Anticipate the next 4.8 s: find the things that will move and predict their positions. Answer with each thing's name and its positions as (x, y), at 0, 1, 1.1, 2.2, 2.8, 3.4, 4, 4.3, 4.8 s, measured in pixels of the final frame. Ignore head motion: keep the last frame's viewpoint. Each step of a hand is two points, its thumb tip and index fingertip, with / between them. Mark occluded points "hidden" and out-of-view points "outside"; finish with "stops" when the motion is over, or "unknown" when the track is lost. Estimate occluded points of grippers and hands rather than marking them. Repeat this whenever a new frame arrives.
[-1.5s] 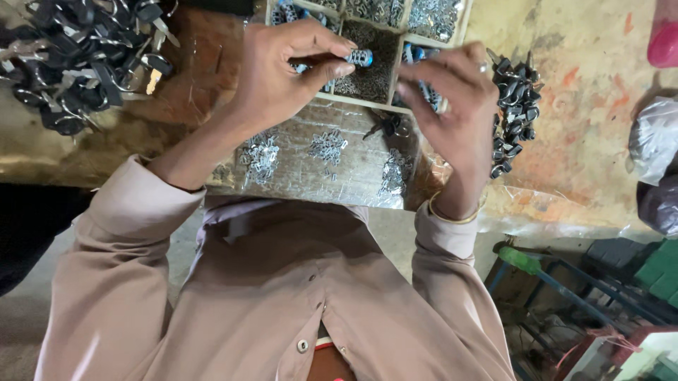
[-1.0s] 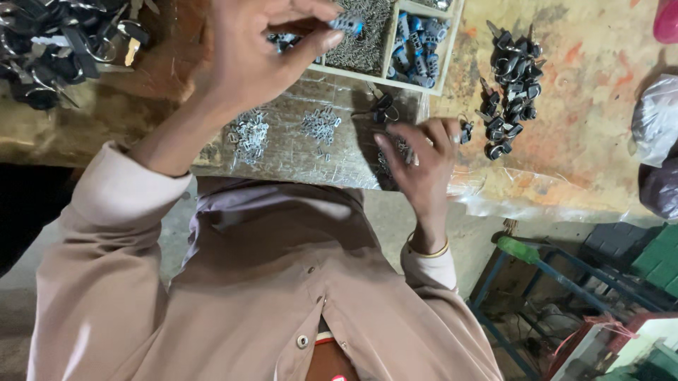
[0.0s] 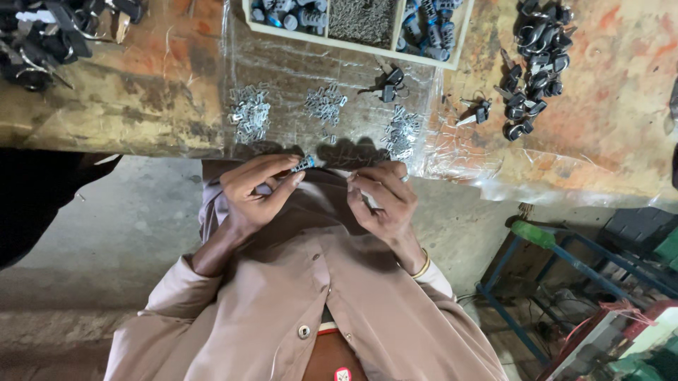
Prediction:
grey lock cylinder with blue end: (303, 164) (273, 157) (270, 157) (312, 156) (310, 159) (313, 157) (316, 156) (280, 153) (297, 153)
left hand: (297, 174)/(292, 160) (270, 168)/(260, 157) (268, 169)/(258, 157) (308, 168)/(302, 154) (305, 170)/(300, 157) (308, 167)/(303, 154) (305, 169)/(305, 156) (274, 165)/(267, 152) (294, 167)/(285, 153)
right hand: (353, 186)/(353, 180) (295, 124)/(285, 95) (287, 117)/(285, 90) (327, 163)/(326, 154) (337, 173)/(343, 159) (333, 164)/(334, 157) (321, 168)/(331, 151) (301, 143)/(291, 122) (321, 176)/(324, 171)

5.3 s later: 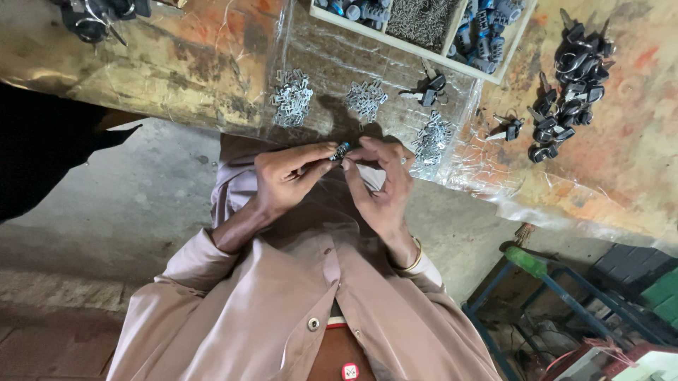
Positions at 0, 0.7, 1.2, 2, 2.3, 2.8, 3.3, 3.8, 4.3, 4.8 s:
grey lock cylinder with blue end: (341, 151) (334, 149) (339, 150) (325, 145) (334, 147) (337, 146) (342, 163) (341, 149) (355, 159) hidden
black-headed keys on a ring: (431, 90) (431, 90) (431, 90) (431, 90) (431, 90) (431, 90) (431, 90) (414, 148) (395, 161) hidden
left hand: (330, 161)/(330, 145) (324, 160)/(322, 144) (323, 160)/(326, 145) (318, 155)/(313, 141) (326, 158)/(322, 142) (325, 160)/(327, 148) (339, 164)/(345, 152) (336, 146)/(341, 138) (352, 162)/(347, 146) (360, 149)/(356, 137)
right hand: (349, 162)/(363, 144) (355, 173)/(354, 165) (342, 164)/(351, 150) (351, 171)/(348, 154) (362, 159)/(363, 154) (334, 161)/(348, 147) (398, 127)/(413, 101) (406, 151)/(418, 138) (382, 163)/(379, 150) unknown

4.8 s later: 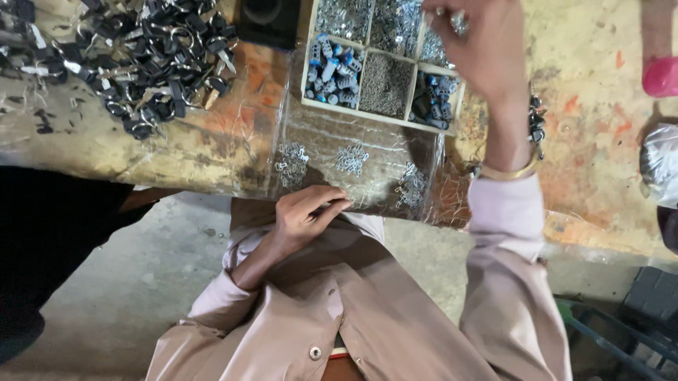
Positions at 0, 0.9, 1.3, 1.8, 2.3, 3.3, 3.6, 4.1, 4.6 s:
grey lock cylinder with blue end: hidden hidden hidden (392, 83) (373, 78) (378, 81) (384, 87) (382, 95) (379, 99)
black-headed keys on a ring: (474, 168) (473, 177) (505, 196) (407, 142) (408, 142) (411, 142) (411, 142) hidden hidden
left hand: (346, 202)/(342, 192) (393, 113)/(399, 105) (402, 98)/(408, 97) (387, 97)/(395, 82) (373, 88)/(376, 70) (376, 89)/(380, 70) (379, 93)/(386, 79) (376, 106)/(375, 89) (375, 107)/(371, 91)

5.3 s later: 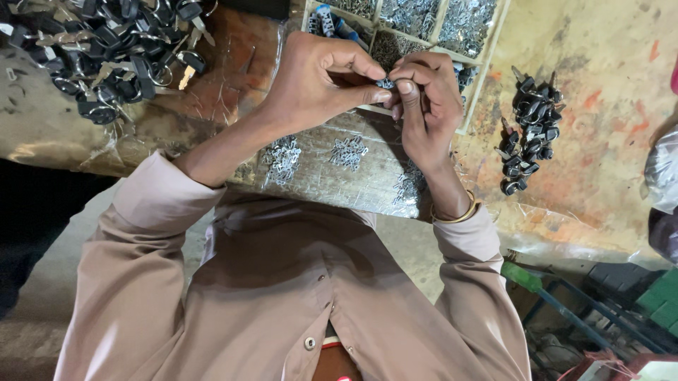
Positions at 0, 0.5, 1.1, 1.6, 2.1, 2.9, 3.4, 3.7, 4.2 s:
left hand: (381, 92)/(377, 75) (377, 80)/(377, 61) (374, 84)/(373, 64) (377, 90)/(373, 71) (376, 89)/(371, 71) (374, 90)/(371, 72) (375, 82)/(378, 63) (374, 86)/(378, 66) (374, 87)/(374, 71)
right hand: (404, 77)/(397, 73) (399, 82)/(405, 71) (396, 77)/(394, 71) (389, 76)/(387, 69) (385, 81)/(388, 70) (385, 83)/(386, 75) (394, 83)/(402, 75) (403, 70)/(407, 66) (388, 76)/(390, 73)

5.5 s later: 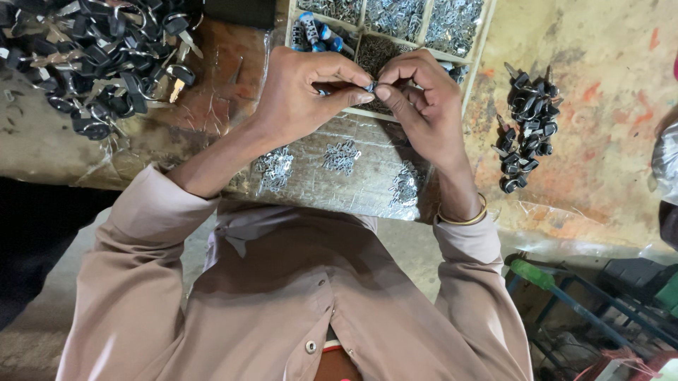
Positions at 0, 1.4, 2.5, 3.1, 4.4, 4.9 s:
grey lock cylinder with blue end: (371, 88) (376, 83) (380, 73) (305, 137) (314, 202) (323, 200)
black-headed keys on a ring: hidden hidden (411, 135) (399, 147) stops
left hand: (367, 94)/(366, 78) (365, 85)/(366, 72) (369, 81)/(362, 68) (294, 145)/(284, 133) (309, 210)/(305, 199) (313, 209)/(311, 199)
right hand: (381, 88)/(384, 79) (391, 84)/(384, 72) (413, 150)/(424, 135) (367, 176)/(370, 159) (339, 219)/(340, 214) (330, 208)/(336, 198)

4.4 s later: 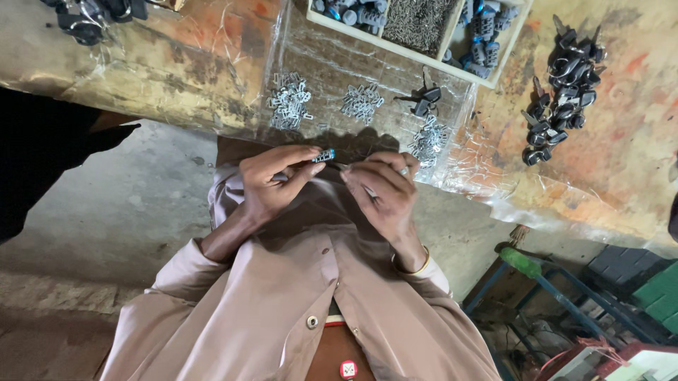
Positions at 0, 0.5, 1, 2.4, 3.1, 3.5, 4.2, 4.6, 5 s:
grey lock cylinder with blue end: (323, 156) (333, 154) (313, 149) (332, 156) (334, 153) (340, 159) (335, 156) (340, 156) (348, 165)
left hand: (317, 164)/(313, 151) (321, 164)/(320, 151) (307, 159)/(301, 146) (323, 166)/(320, 152) (326, 163)/(323, 149) (325, 170)/(330, 163) (328, 166)/(321, 153) (331, 166)/(327, 154) (337, 175)/(337, 167)
right hand: (347, 177)/(349, 171) (340, 163)/(348, 152) (338, 169)/(332, 154) (352, 167)/(371, 144) (349, 165)/(349, 157) (345, 177)/(351, 166) (371, 185)/(373, 177) (350, 168)/(364, 163) (362, 177)/(364, 166)

